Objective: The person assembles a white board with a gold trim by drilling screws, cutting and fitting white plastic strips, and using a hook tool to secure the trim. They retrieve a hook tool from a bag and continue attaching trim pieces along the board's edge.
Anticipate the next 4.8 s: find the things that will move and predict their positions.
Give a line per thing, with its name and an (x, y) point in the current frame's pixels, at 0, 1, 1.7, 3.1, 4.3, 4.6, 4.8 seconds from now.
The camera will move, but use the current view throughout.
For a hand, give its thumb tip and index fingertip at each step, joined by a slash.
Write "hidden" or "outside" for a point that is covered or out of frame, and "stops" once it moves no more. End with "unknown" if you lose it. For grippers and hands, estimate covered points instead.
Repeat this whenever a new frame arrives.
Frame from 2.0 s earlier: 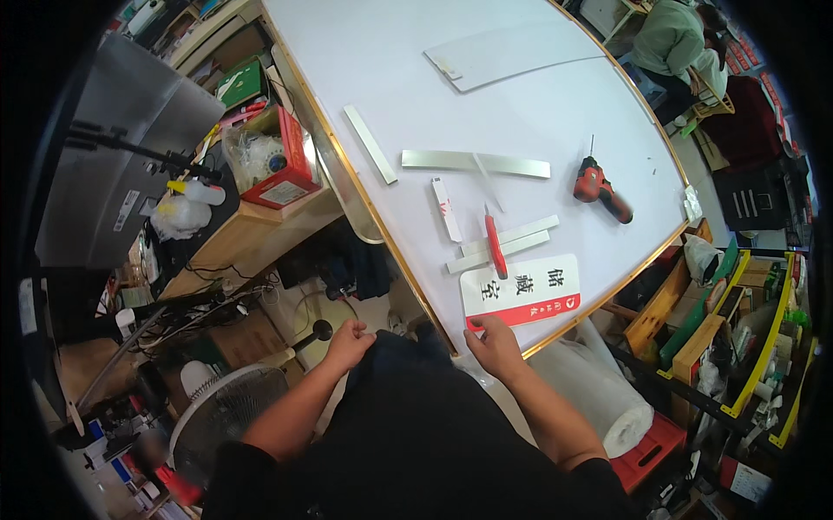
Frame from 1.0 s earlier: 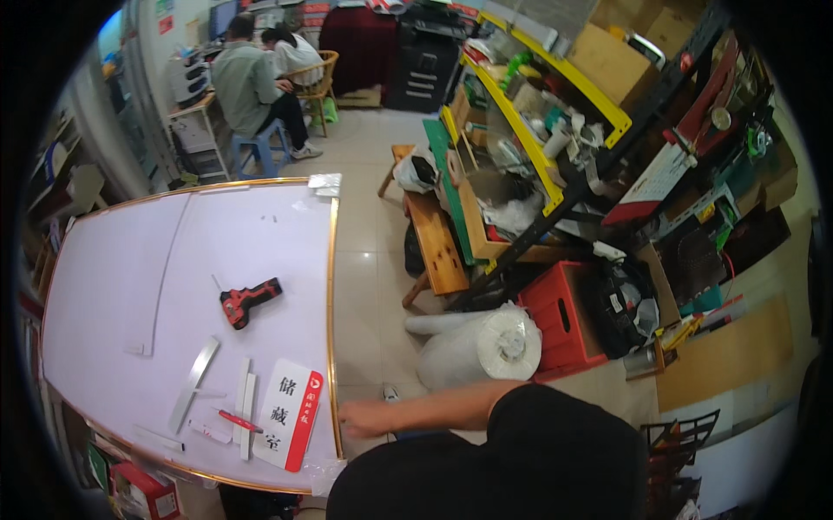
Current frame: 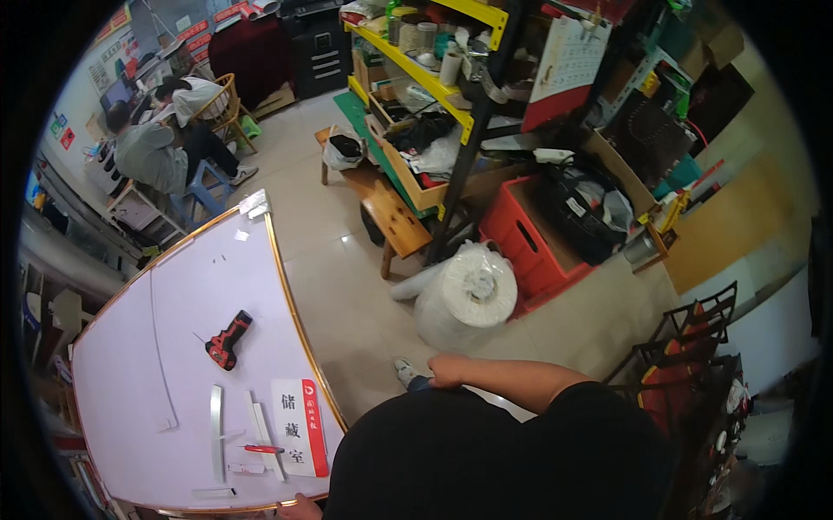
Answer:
white plastic bag with orange print: (342, 149) (342, 149) (342, 149) (342, 149) (337, 132) (342, 144) (340, 143)
left hand: (291, 498)/(276, 503) (292, 478)/(277, 478) (277, 498)/(265, 509) (214, 264)/(195, 264) (231, 201)/(220, 202) (227, 213)/(217, 216) (230, 223)/(221, 227)
right hand: (429, 384)/(433, 371) (446, 339)/(444, 329) (417, 309)/(427, 310) (367, 199)/(379, 202) (341, 125)/(348, 127) (346, 130)/(358, 126) (338, 139)/(347, 139)

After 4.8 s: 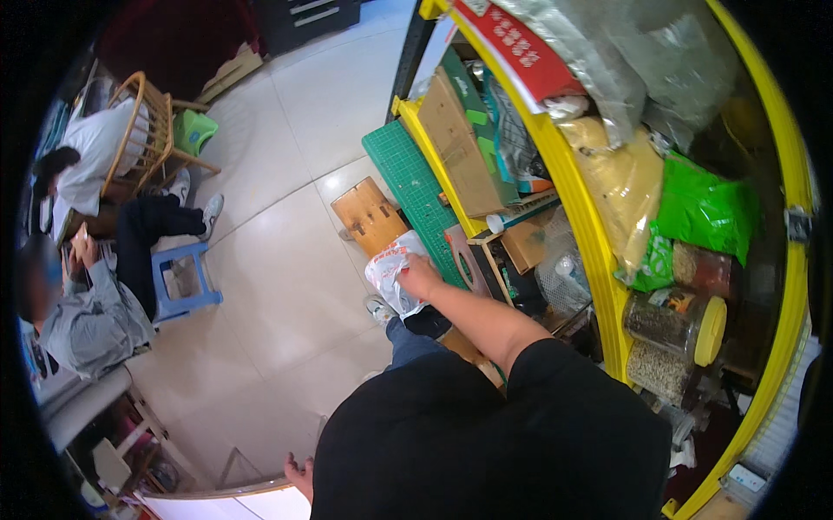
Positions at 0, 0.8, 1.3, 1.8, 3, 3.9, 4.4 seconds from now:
white plastic bag with orange print: (401, 277) (412, 282) (413, 282) (413, 282) (413, 265) (426, 259) (422, 258)
left hand: (305, 458)/(287, 451) (225, 339)/(223, 337) (191, 226)/(182, 229) (230, 228)/(237, 208) (364, 184)/(361, 184) (396, 169)/(396, 160) (410, 190)/(416, 175)
right hand: (399, 274)/(409, 257) (440, 326)/(446, 328) (349, 340)/(352, 348) (350, 369)/(352, 374) (421, 283)/(441, 288) (455, 275)/(466, 284) (452, 280)/(462, 285)

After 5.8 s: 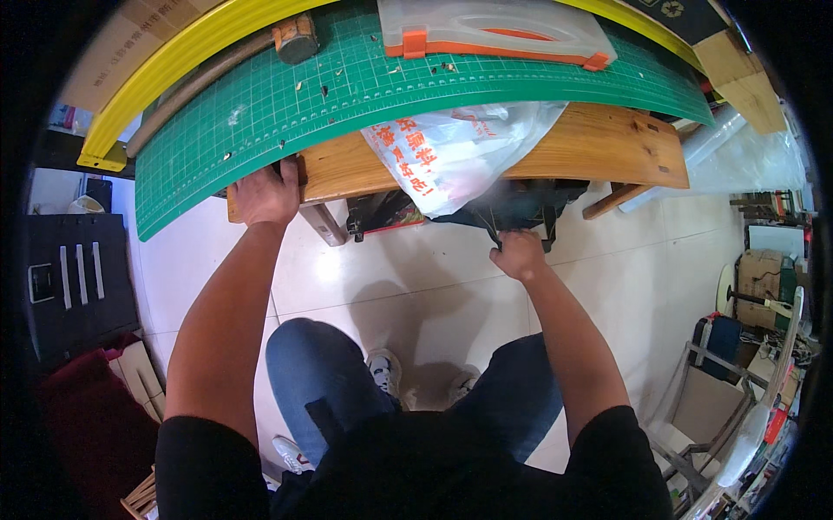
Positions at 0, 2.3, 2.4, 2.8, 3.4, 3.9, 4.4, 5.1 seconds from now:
black tool bag: (510, 208) (513, 296) stops
thin metal hook tool with dark handle: hidden hidden hidden hidden (565, 291) (444, 296) (423, 254) (471, 239)
left hand: (286, 157)/(265, 141) (270, 148)/(258, 122) (270, 148)/(258, 121) (259, 147)/(248, 128) (273, 148)/(261, 122) (278, 153)/(266, 130) (278, 152)/(261, 133) (271, 158)/(257, 136)
right hand: (495, 251)/(503, 244) (502, 300)/(503, 300) (507, 294)/(507, 296) (498, 286)/(499, 285) (571, 286)/(565, 288) (444, 299)/(445, 312) (413, 258)/(425, 261) (464, 235)/(473, 229)

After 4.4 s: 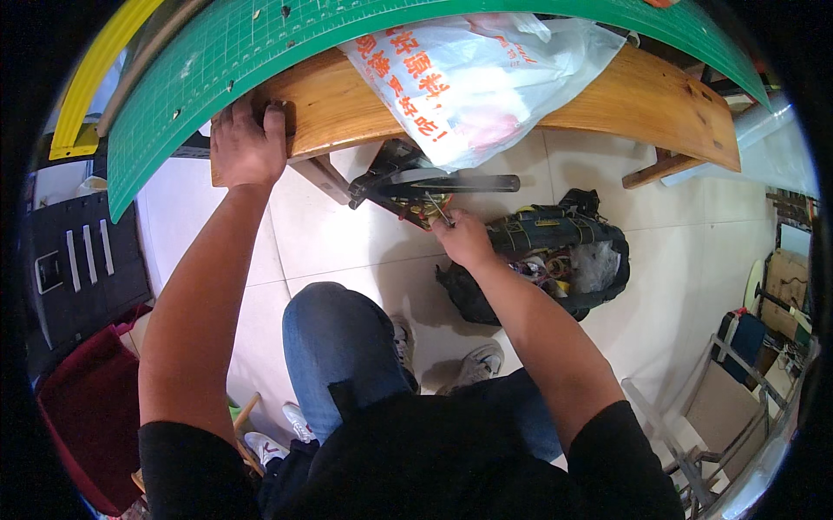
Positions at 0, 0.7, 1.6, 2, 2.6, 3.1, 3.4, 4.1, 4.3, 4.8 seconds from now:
black tool bag: (544, 263) (544, 263) (528, 209) (510, 160) (531, 155) (531, 155) (531, 155) (531, 155) hidden hidden
thin metal hook tool with dark handle: (442, 214) (497, 199) hidden hidden (505, 296) (587, 517) (680, 519) hidden (731, 511) outside
left hand: (267, 104)/(249, 86) (260, 112)/(246, 90) (260, 121)/(236, 107) (257, 118)/(234, 103) (269, 154)/(252, 134) (258, 382)/(268, 368) (363, 313)/(376, 291) (708, 127)/(682, 118) (721, 141)/(702, 133) (795, 253)/(786, 233)
right hand: (431, 219)/(445, 223) (490, 195)/(500, 188) (550, 232)/(540, 241) (535, 143)/(528, 149) (500, 307)/(495, 313) outside/(575, 516) outside unknown

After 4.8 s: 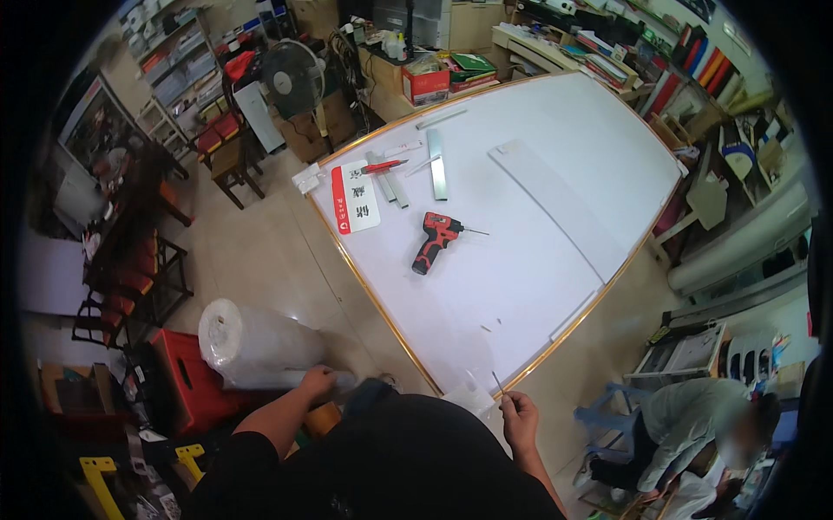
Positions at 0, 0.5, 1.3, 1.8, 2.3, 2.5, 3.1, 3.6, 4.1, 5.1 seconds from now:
thin metal hook tool with dark handle: (501, 387) (481, 329) (444, 202) (423, 150) (399, 133) (408, 125) stops
left hand: (337, 375)/(331, 374) (307, 264)/(307, 254) (334, 168)/(338, 159) (381, 166)/(388, 159) (336, 162)/(333, 162) (338, 160)/(335, 162) (367, 147)/(366, 146) stops
right hand: (503, 397)/(502, 396) (478, 338)/(479, 338) (439, 201)/(447, 210) (427, 157)/(429, 158) (408, 140)/(405, 142) (411, 137)/(408, 138) (415, 139)/(415, 136) (413, 137)/(413, 134) (414, 132)/(412, 133) (410, 131)/(410, 131)

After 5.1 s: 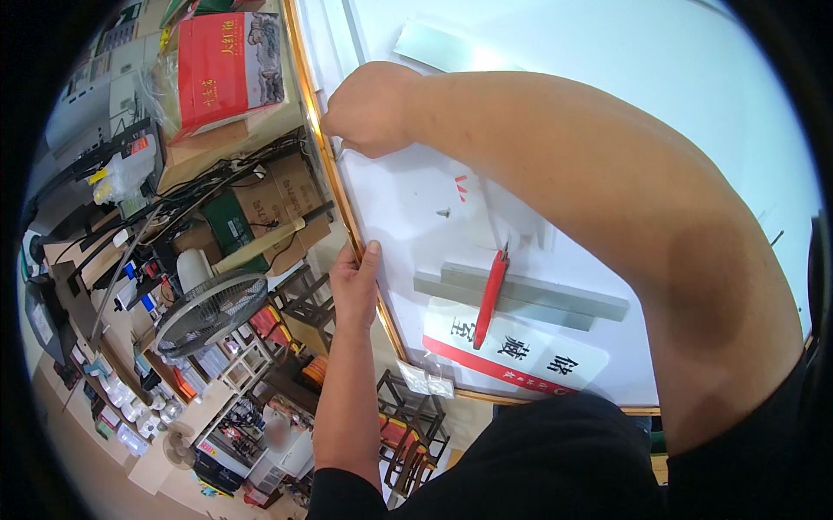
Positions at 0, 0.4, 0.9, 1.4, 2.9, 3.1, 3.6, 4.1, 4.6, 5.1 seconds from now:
thin metal hook tool with dark handle: (341, 153) (342, 154) (342, 153) (340, 149) (349, 173) (349, 167) (370, 171) (375, 208) (364, 203) (364, 201)
left hand: (372, 241)/(376, 240) (373, 241)/(378, 242) (374, 243)/(378, 245) (375, 243)/(380, 240) (377, 242)/(380, 236) (377, 241)/(381, 237) (377, 242)/(382, 238) (381, 235)/(388, 234) (386, 231)/(367, 221) (398, 232)/(367, 217)
right hand: (359, 136)/(356, 129) (355, 138)/(353, 129) (357, 140)/(355, 128) (353, 136)/(351, 123) (360, 165)/(349, 142) (357, 170)/(344, 145) (374, 170)/(366, 145) (407, 231)/(407, 211) (378, 232)/(389, 221) (365, 229)/(384, 218)

